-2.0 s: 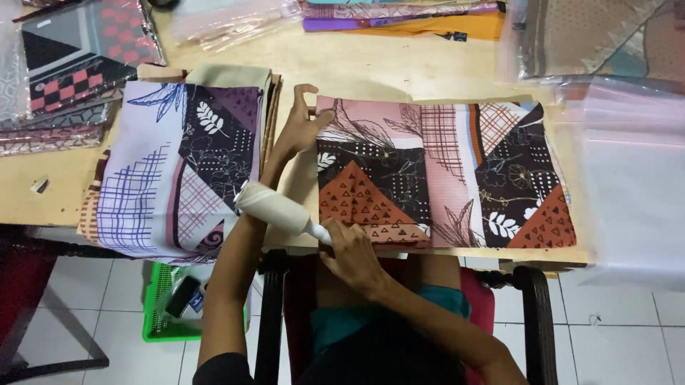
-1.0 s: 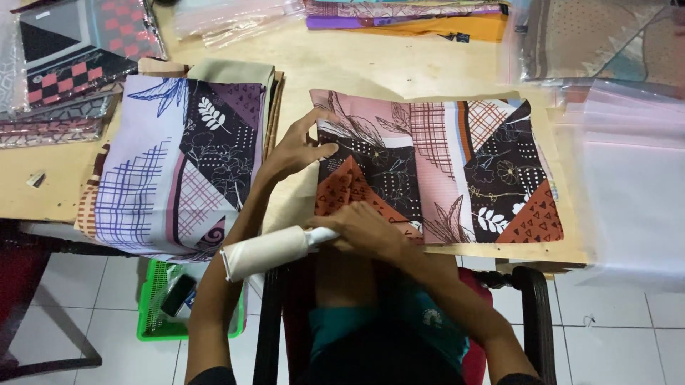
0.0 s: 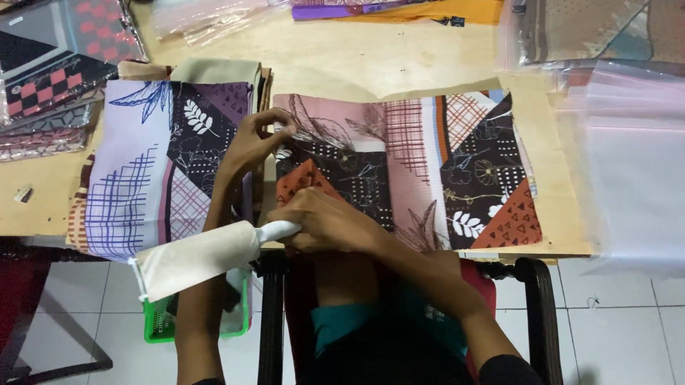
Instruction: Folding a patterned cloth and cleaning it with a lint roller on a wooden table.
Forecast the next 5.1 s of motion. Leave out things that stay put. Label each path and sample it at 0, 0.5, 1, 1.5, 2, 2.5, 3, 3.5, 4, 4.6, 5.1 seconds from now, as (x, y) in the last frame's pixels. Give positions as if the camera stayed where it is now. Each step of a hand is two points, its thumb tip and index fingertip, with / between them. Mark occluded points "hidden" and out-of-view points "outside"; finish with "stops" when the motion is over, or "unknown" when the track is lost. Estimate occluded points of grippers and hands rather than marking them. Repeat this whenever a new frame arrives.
pink and black patterned cloth: (407, 173) (426, 167) (432, 185) (433, 180) (429, 179) (436, 179) (439, 178) (441, 179) (444, 179) (456, 167) (457, 172)
white lint roller: (209, 255) (305, 205) (497, 167) (499, 178) (513, 174) (531, 173) (536, 173) (542, 173) (551, 174) (587, 153) (413, 110)
left hand: (295, 136)/(295, 124) (314, 103)/(337, 94) (452, 108)/(455, 95) (477, 126)/(480, 121) (490, 120)/(492, 108) (495, 117)/(493, 106) (495, 109)/(490, 100) (495, 111)/(493, 100) (490, 106)/(496, 98) (467, 236)/(481, 195) (458, 262)/(479, 212)
right hand: (282, 239)/(289, 237) (369, 228)/(353, 192) (483, 211)/(480, 230) (496, 222)/(497, 235) (510, 221)/(501, 218) (522, 218)/(515, 218) (526, 217)/(519, 218) (531, 218)/(522, 216) (537, 220)/(528, 216) (584, 198)/(571, 200) (444, 113)/(439, 108)

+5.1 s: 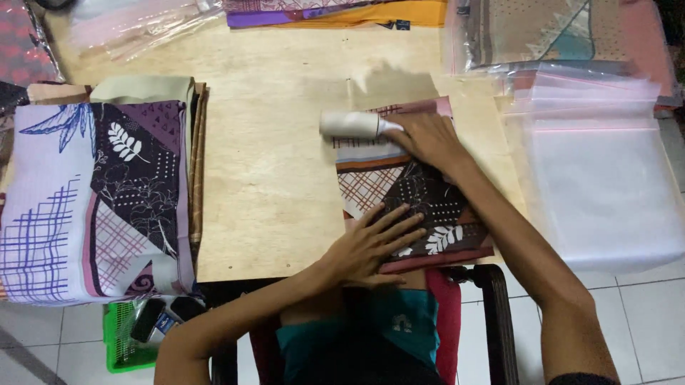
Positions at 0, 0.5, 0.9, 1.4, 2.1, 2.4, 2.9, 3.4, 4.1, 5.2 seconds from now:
pink and black patterned cloth: (410, 186) (410, 186) (410, 186) (410, 186) (410, 186) (410, 186) (410, 186) (410, 186) (403, 183) (421, 159)
white lint roller: (358, 125) (406, 95) (425, 111) (476, 131) (461, 244) (470, 217) (435, 244) (457, 236) (482, 193) hidden
left hand: (407, 286)/(425, 233) (376, 162)/(374, 134) (392, 166)/(374, 127) (407, 155)/(421, 123) (453, 161)/(474, 142) (455, 159)/(475, 142) (403, 186)/(415, 158) (385, 251)/(388, 211) (387, 268)/(393, 241) (410, 130)/(397, 139)
right hand: (388, 129)/(385, 122) (411, 165)/(404, 146) (424, 152)/(422, 147) (502, 178)/(506, 149) (500, 262)/(495, 247) (501, 240)/(497, 226) (447, 305)/(460, 290) (465, 304)/(456, 291) (459, 264)/(468, 232) (517, 184)/(514, 179)

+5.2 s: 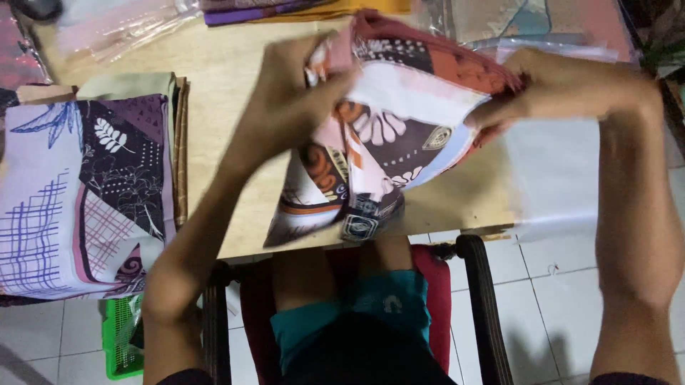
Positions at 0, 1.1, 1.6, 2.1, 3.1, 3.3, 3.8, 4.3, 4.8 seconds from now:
pink and black patterned cloth: (385, 123) (325, 142) (325, 140) (322, 138) (324, 141) (324, 139) (329, 140) stops
white lint roller: hidden (355, 95) (372, 87) (369, 87) (394, 120) (399, 123) (409, 135) (425, 70) (407, 49)
left hand: (357, 76)/(345, 85) (294, 171)/(310, 132) (301, 148)/(314, 126) (303, 139)/(322, 123) (352, 95)/(354, 88) (354, 90)/(357, 89) (370, 98)/(376, 91) (384, 89)/(383, 87) (325, 72)/(325, 58)
right hand: (466, 129)/(465, 127) (363, 160)/(358, 143) (368, 149)/(365, 138) (363, 145)/(364, 136) (376, 183)/(381, 180) (379, 186)/(382, 187) (384, 194)/(390, 195) (385, 127)/(395, 120) (384, 99)/(384, 100)

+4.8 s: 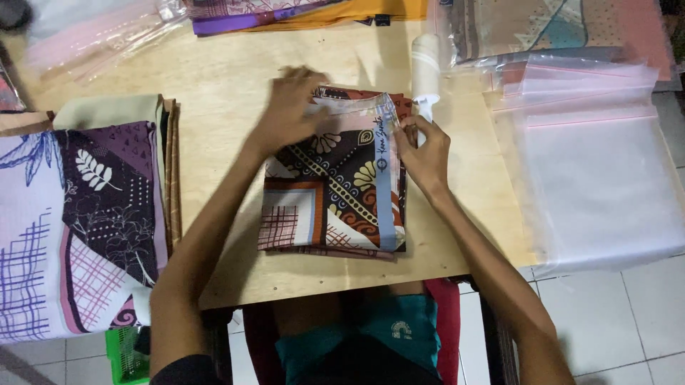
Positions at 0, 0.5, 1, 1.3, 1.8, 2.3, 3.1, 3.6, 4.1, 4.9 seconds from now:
white lint roller: (426, 75) (431, 73) (436, 79) (429, 84) (373, 196) (388, 191) (303, 172) (318, 100) (381, 99) (409, 115)
left hand: (332, 107)/(331, 82) (286, 111)/(285, 108) (302, 113)/(295, 96) (329, 259)/(324, 205) (303, 246)/(329, 227) (314, 267)/(334, 231) (322, 270)/(328, 225) (341, 258)/(343, 210) (379, 279)/(399, 240) (381, 280)/(403, 242)
right hand: (397, 129)/(398, 131) (406, 134)/(405, 132) (416, 139)/(417, 137) (396, 163)/(407, 155) (382, 255)/(380, 248) (411, 241)/(397, 231) (341, 178)/(342, 164) (357, 131)/(350, 112) (406, 125)/(412, 109) (438, 143)/(439, 129)

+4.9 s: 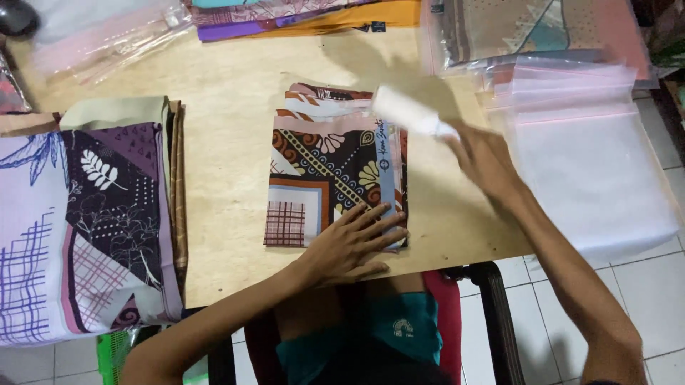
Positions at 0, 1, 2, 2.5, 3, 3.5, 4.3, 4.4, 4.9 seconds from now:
white lint roller: (412, 112) (381, 251) (381, 281) (309, 133) (311, 122) (333, 77) (342, 256) (346, 237) (338, 250)
left hand: (390, 270)/(410, 232) (396, 151)/(405, 137) (395, 150)/(402, 136) (397, 249)/(415, 207) (397, 245)/(416, 204) (394, 230)/(417, 193) (346, 183)/(339, 138) (335, 176)/(341, 167) (313, 231)/(320, 218)
right hand: (441, 137)/(441, 126) (422, 269)/(416, 251) (428, 292)/(424, 272) (347, 135)/(338, 123) (344, 127)/(344, 118) (362, 103)/(366, 92) (378, 266)/(370, 240) (383, 259)/(375, 224) (378, 255)/(367, 232)

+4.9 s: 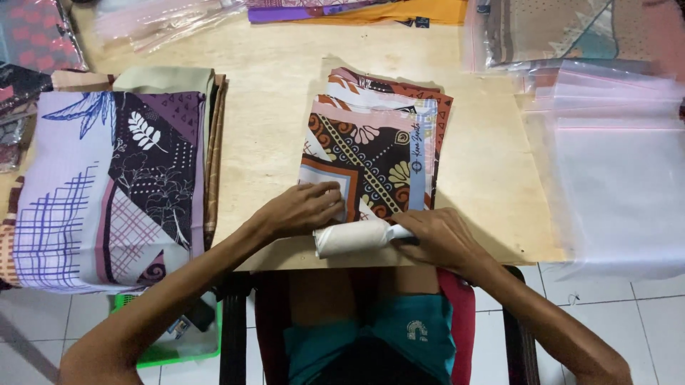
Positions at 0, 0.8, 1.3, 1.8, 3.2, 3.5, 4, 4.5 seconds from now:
pink and black patterned cloth: (371, 157) (376, 181) (412, 211) (362, 183) (361, 181) (361, 182) (364, 184) (369, 180)
white lint roller: (360, 237) (412, 236) (561, 9) (390, 67) (461, 67) (430, 190) (405, 194) (414, 193)
left hand: (337, 216)/(345, 204) (323, 215)/(331, 205) (348, 103)/(339, 111) (322, 119)/(295, 82) (382, 135)/(419, 143) (401, 144)/(412, 149) (405, 141)/(413, 137) (423, 141)/(445, 135)
right hand: (399, 246)/(390, 222) (439, 243)/(435, 223) (535, 101)/(537, 37) (402, 103)/(410, 106) (492, 97)/(491, 97) (451, 208)/(451, 199) (441, 221)/(435, 213) (449, 208)/(447, 203)

